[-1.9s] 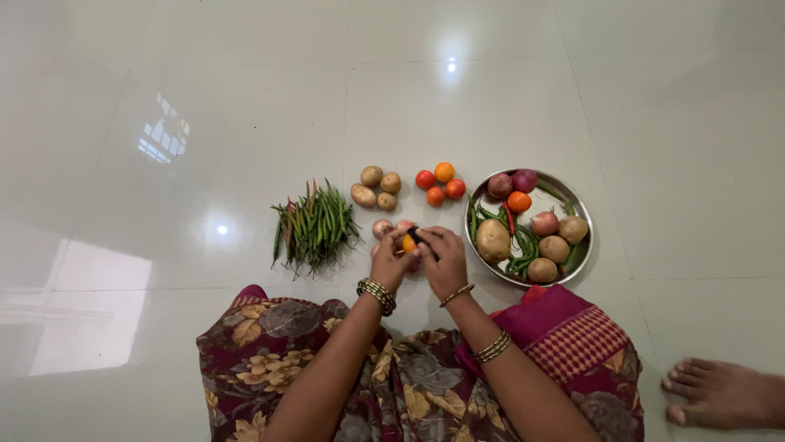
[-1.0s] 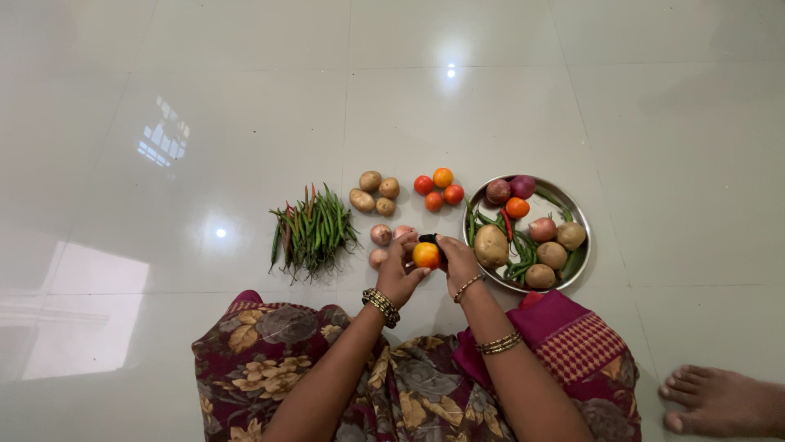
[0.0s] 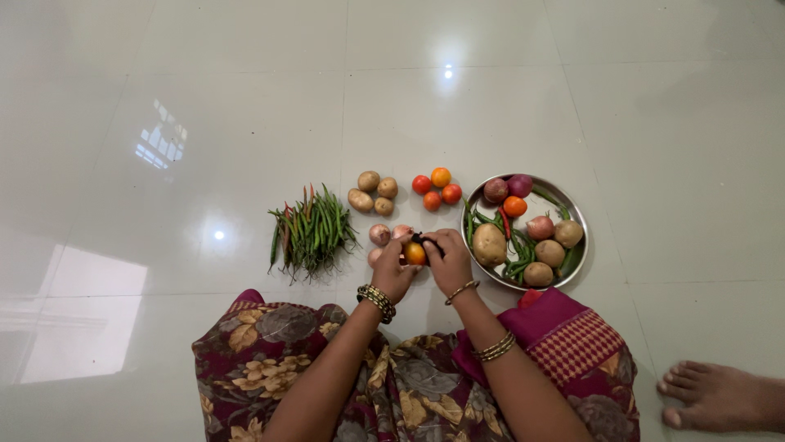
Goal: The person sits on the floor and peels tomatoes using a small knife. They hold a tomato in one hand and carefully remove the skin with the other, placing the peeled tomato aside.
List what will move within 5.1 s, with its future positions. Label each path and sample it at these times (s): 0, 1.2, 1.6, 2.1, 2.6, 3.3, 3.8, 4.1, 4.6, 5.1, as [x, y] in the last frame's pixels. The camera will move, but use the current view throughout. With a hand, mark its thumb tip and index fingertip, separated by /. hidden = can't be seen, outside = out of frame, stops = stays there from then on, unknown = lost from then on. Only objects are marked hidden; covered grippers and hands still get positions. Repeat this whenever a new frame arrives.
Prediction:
orange-red tomato: [415, 253] [401, 241] [415, 249] [417, 251] [414, 251] [411, 251] [405, 245] [404, 243] [409, 244] [419, 251]
small black cloth-like tool: [426, 242] [409, 244] [429, 240] [430, 245] [408, 242] [425, 240] [420, 257] [418, 258] [428, 249] [436, 243]
left hand: [420, 267]/[413, 236] [398, 244]/[399, 232] [415, 252]/[413, 237] [413, 248]/[408, 242] [402, 244]/[402, 242] [409, 248]/[407, 241] [399, 243]/[396, 235] [396, 242]/[391, 237] [403, 244]/[402, 235] [414, 250]/[414, 236]
right hand: [428, 245]/[426, 237] [410, 255]/[412, 247] [431, 239]/[433, 236] [436, 236]/[428, 243] [412, 256]/[409, 243] [426, 242]/[428, 237] [424, 253]/[425, 251] [421, 256]/[427, 248] [430, 247]/[431, 240] [439, 242]/[435, 237]

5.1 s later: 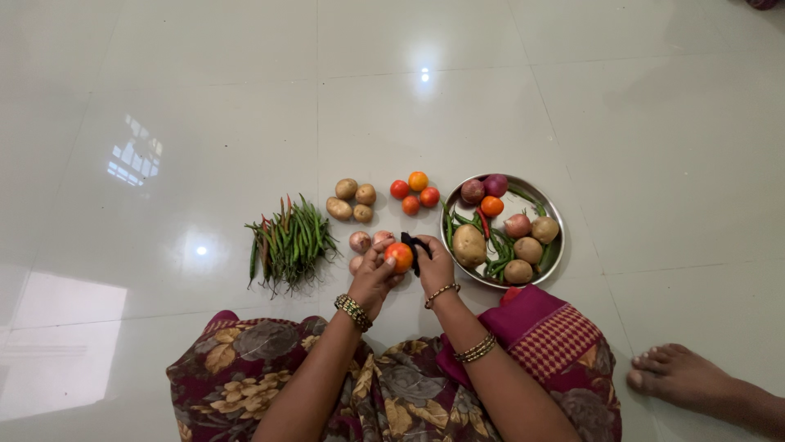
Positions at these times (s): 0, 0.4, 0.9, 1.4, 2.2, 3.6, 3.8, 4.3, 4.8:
orange-red tomato: [397, 257] [383, 248] [394, 258] [390, 253] [389, 258] [380, 246] [386, 253] [394, 251] [382, 246]
small black cloth-like tool: [415, 248] [390, 251] [407, 246] [404, 242] [394, 243] [385, 245] [389, 245] [412, 256] [390, 241]
left hand: [392, 256]/[392, 242] [382, 249]/[382, 239] [395, 262]/[393, 244] [391, 260]/[381, 234] [395, 271]/[390, 237] [382, 249]/[382, 235] [390, 257]/[383, 241] [392, 256]/[386, 237] [382, 249]/[375, 244]
right hand: [417, 247]/[412, 242] [394, 263]/[392, 255] [410, 248]/[409, 242] [407, 244]/[403, 235] [398, 253]/[395, 242] [390, 259]/[384, 241] [396, 255]/[394, 240] [414, 240]/[405, 252] [390, 260]/[387, 245]

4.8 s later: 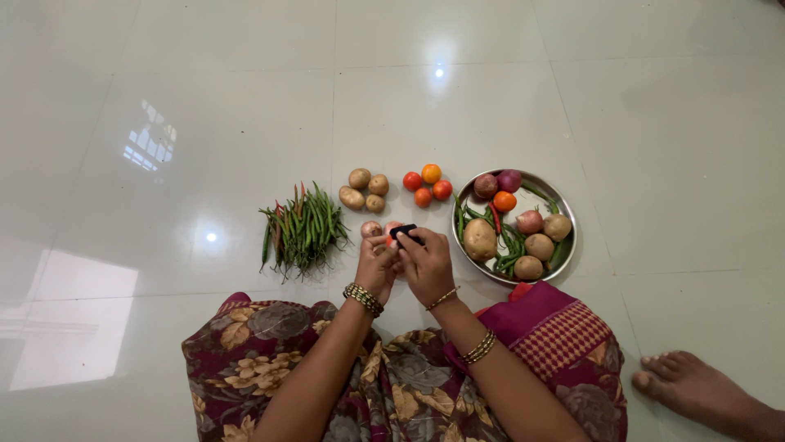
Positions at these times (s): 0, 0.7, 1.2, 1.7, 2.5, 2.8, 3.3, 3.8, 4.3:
orange-red tomato: [395, 238] [408, 251] [408, 244] [395, 234] [409, 247] [409, 250] [395, 248] [413, 255] [404, 259]
small black cloth-like tool: [404, 232] [413, 235] [420, 237] [403, 239] [425, 240] [422, 243] [408, 242] [425, 246] [410, 243]
left hand: [394, 241]/[387, 236] [410, 254]/[407, 237] [401, 245]/[395, 233] [385, 236]/[390, 232] [397, 244]/[403, 231] [402, 246]/[400, 230] [393, 243]/[395, 232] [410, 250]/[407, 243] [398, 247]/[404, 240]
right hand: [404, 251]/[401, 236] [420, 239]/[419, 233] [427, 234]/[421, 231] [403, 257]/[395, 242] [427, 238]/[426, 232] [426, 240]/[421, 234] [417, 251]/[415, 242] [429, 243]/[423, 237] [421, 250]/[415, 242]

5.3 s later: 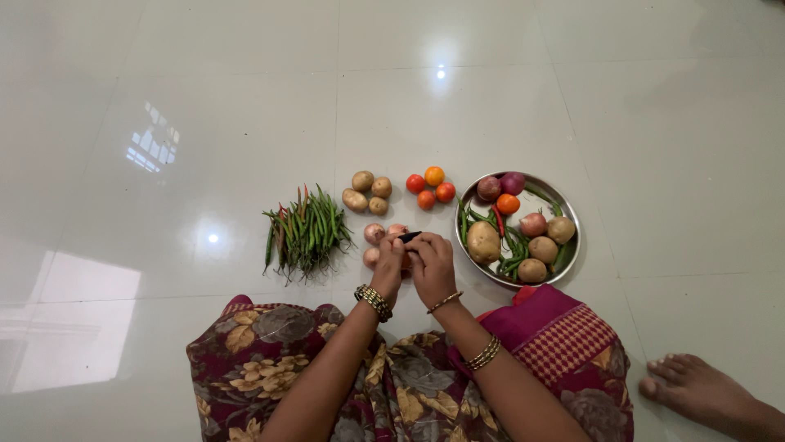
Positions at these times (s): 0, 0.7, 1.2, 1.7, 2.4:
small black cloth-like tool: [408, 237] [420, 242] [409, 240] [425, 246] [412, 240]
right hand: [413, 254]/[410, 246] [418, 249]/[418, 243] [412, 253]/[409, 246] [424, 240]/[422, 239] [415, 253]/[414, 245]

